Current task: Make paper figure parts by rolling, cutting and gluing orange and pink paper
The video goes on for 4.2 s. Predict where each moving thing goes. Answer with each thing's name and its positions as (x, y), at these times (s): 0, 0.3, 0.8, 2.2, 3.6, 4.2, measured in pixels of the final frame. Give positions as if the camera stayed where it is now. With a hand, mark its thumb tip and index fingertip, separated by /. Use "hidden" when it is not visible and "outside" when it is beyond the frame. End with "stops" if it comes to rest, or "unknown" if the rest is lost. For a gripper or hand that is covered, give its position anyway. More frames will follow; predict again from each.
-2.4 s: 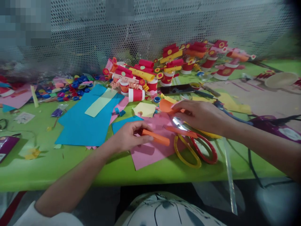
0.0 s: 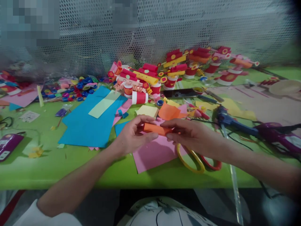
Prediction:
thick orange paper tube: (157, 129) (156, 128) (155, 132) (177, 181) hidden (115, 137)
pink paper tube: hidden hidden hidden (146, 137) (141, 126) (131, 117)
left hand: (158, 134)/(155, 122) (154, 128)/(153, 123) (154, 134)/(152, 128) (171, 180)/(168, 164) (137, 134)/(138, 124) (126, 121)/(127, 116)
right hand: (165, 134)/(160, 128) (177, 124)/(170, 117) (186, 137)/(182, 134) (180, 186)/(176, 170) (153, 128)/(149, 125) (139, 164)/(136, 146)

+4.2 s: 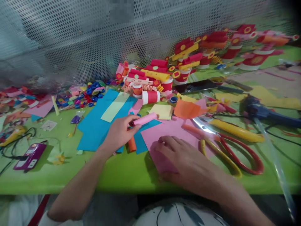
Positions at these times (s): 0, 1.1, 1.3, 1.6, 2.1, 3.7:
pink paper tube: (145, 119) (155, 135) (157, 136) (150, 121) (149, 120) (143, 127)
pink paper sheet: (167, 139) (167, 139) (167, 139) (167, 139) (167, 139) (200, 107)
left hand: (140, 124)/(140, 118) (156, 138)/(152, 134) (155, 138)/(152, 135) (144, 123)/(139, 121) (141, 119)/(140, 110) (158, 154)/(158, 144)
right hand: (160, 169)/(154, 150) (170, 138)/(167, 128) (168, 141)/(165, 135) (169, 160)/(165, 151) (169, 189)/(166, 170) (229, 143)/(225, 135)

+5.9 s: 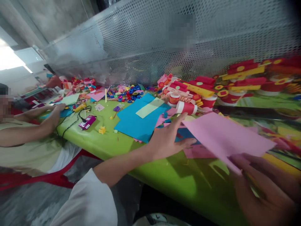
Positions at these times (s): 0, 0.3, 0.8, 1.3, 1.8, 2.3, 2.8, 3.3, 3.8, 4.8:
pink paper sheet: (226, 138) (223, 137) (207, 135) (202, 144) (199, 147) (198, 146) (199, 148) (198, 149) (200, 151) (196, 154)
left hand: (197, 142)/(193, 115) (185, 134)/(189, 108) (187, 143)/(187, 144) (160, 117)/(161, 111) (166, 127)/(169, 125) (183, 166)/(185, 163) (177, 163)/(180, 154) (177, 161)/(179, 166) (176, 165)/(182, 169) (180, 171)/(182, 172)
right hand: (230, 167)/(236, 153) (228, 166)/(229, 159) (222, 164)/(229, 156) (213, 169)/(208, 169) (206, 170)/(201, 164) (207, 172)/(203, 167) (208, 173)/(204, 169) (221, 183)/(209, 179) (222, 188)/(207, 180) (220, 185)/(207, 180)

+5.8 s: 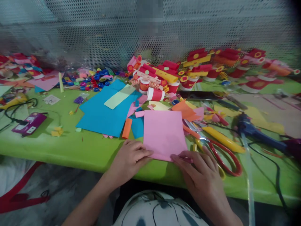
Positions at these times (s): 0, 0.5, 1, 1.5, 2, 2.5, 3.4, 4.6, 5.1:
pink paper sheet: (164, 134) (164, 134) (165, 134) (167, 132) (165, 133) (162, 132) (156, 133) (146, 131) (148, 131)
left hand: (152, 157)/(154, 154) (151, 156)/(152, 153) (151, 155)/(151, 152) (145, 151)/(150, 141) (149, 153)/(153, 148) (148, 155)/(150, 151) (149, 158)/(151, 153) (143, 162)/(134, 149) (140, 161)/(137, 149)
right hand: (181, 162)/(172, 157) (174, 160)/(169, 159) (174, 159)/(170, 158) (176, 156)/(172, 155) (170, 158)/(166, 155) (167, 157)/(164, 156) (161, 158)/(157, 155) (152, 158)/(145, 158) (153, 157)/(146, 157)

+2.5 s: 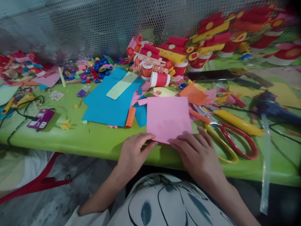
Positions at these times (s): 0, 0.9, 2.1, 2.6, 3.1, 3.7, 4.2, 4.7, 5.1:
pink paper sheet: (169, 119) (162, 120) (151, 119) (153, 119) (153, 119) (164, 129) (168, 132) (171, 121) (168, 134)
left hand: (155, 143)/(156, 138) (155, 145)/(157, 140) (150, 149)/(139, 137) (147, 149)/(143, 137) (146, 148)/(152, 146) (131, 140)/(128, 137) (134, 143)/(130, 140) (139, 143)/(136, 141) (139, 147)/(130, 146)
right hand: (174, 143)/(171, 143) (168, 145)/(164, 142) (158, 145)/(152, 145) (160, 144)/(152, 145) (158, 144)/(152, 142) (207, 130)/(198, 125) (201, 149)/(196, 138) (199, 143)/(197, 138) (195, 143)/(198, 140)

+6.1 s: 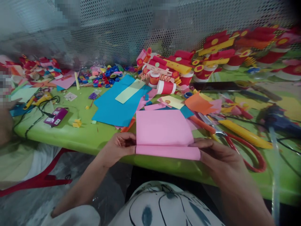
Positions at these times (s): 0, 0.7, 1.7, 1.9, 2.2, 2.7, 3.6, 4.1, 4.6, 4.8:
pink paper sheet: (165, 133) (166, 128) (160, 138) (159, 130) (158, 118) (165, 135) (170, 135) (169, 135) stops
left hand: (143, 152)/(141, 143) (144, 153)/(146, 136) (139, 135)/(143, 138) (142, 126)/(145, 131) (146, 126)/(147, 128) (149, 151)/(138, 119) (145, 140)/(145, 137) (143, 141)/(141, 141) (139, 142)/(151, 144) (139, 142)/(150, 143)
right hand: (191, 147)/(193, 145) (189, 147)/(191, 143) (188, 151)/(189, 154) (205, 146)/(205, 141) (184, 157)/(173, 150) (196, 156)/(186, 154) (201, 154)/(197, 147) (199, 152)/(197, 150) (198, 155)/(191, 152) (202, 157)/(196, 152)

